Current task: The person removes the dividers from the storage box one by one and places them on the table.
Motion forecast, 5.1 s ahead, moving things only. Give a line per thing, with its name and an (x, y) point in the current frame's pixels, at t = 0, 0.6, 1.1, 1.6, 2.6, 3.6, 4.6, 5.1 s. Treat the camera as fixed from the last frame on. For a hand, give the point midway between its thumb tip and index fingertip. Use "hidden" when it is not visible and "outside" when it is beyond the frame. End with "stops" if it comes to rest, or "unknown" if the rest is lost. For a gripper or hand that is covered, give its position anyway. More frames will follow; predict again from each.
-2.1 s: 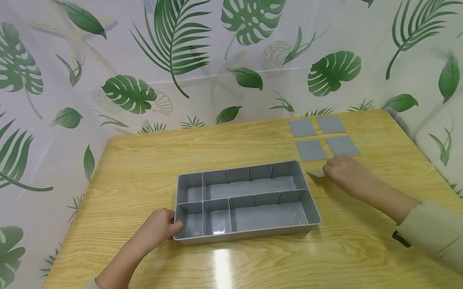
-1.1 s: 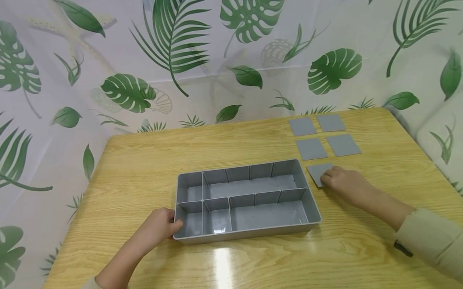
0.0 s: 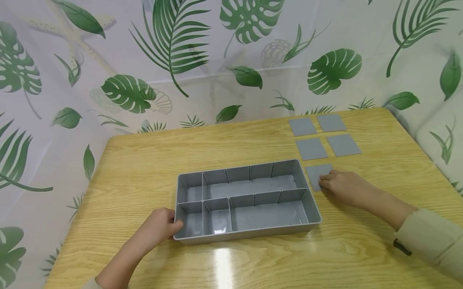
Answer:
gray square plastic divider: (230, 214) (230, 214) (230, 214) (230, 214) (230, 214) (231, 224) stops
right hand: (323, 182) (322, 170) (310, 163) (291, 173) (245, 188) (235, 203) (236, 209) (234, 207)

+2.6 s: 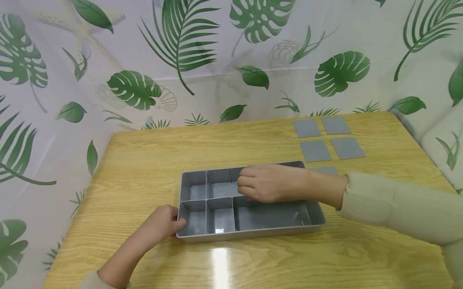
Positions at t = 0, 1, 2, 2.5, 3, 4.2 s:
gray square plastic divider: (234, 214) (234, 224) (234, 226) (234, 225) (234, 222) (246, 214)
right hand: (250, 188) (239, 203) (240, 209) (238, 207) (238, 203) (252, 193)

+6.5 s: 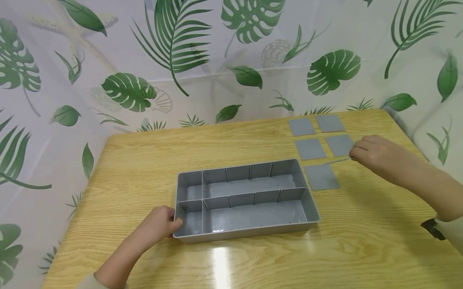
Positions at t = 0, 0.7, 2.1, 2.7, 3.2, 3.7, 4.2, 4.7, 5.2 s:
gray square plastic divider: (338, 161) (352, 163) (354, 172) (353, 173) (353, 171) (354, 169) stops
right hand: (350, 158) (359, 160) (358, 179) (348, 173) (331, 166) (309, 162) (279, 167) (255, 171) (233, 170)

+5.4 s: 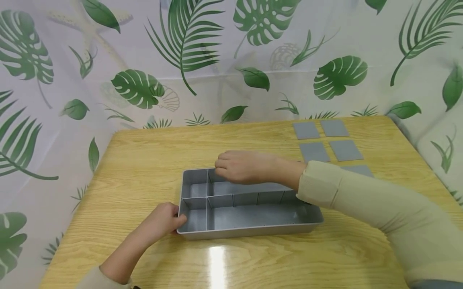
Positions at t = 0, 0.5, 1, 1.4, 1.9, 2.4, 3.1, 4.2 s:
left hand: (190, 214) (190, 214) (191, 215) (190, 215) (190, 215) (194, 215) (194, 190) (202, 195)
right hand: (232, 169) (217, 177) (214, 181) stops

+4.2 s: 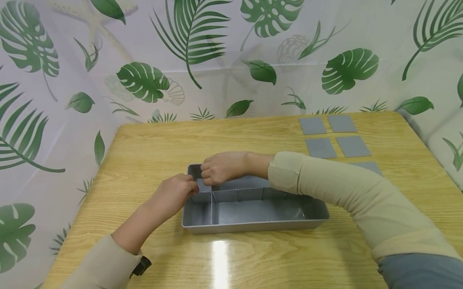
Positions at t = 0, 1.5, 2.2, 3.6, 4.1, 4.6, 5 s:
gray square plastic divider: (212, 186) (211, 182) (223, 182) (336, 167) (347, 191) (341, 200) (342, 203)
right hand: (219, 176) (219, 166) (237, 165) (354, 165) (362, 191) (353, 199) (351, 203)

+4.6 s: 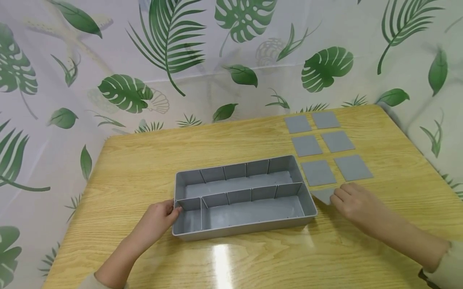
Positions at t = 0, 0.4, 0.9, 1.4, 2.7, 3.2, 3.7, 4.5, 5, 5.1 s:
gray square plastic divider: (323, 195) (326, 198) (328, 202) (330, 204) (328, 211) stops
right hand: (336, 193) (336, 198) (332, 205) (333, 207) (326, 191) (306, 181) (287, 180) (256, 185) (233, 188) (229, 188)

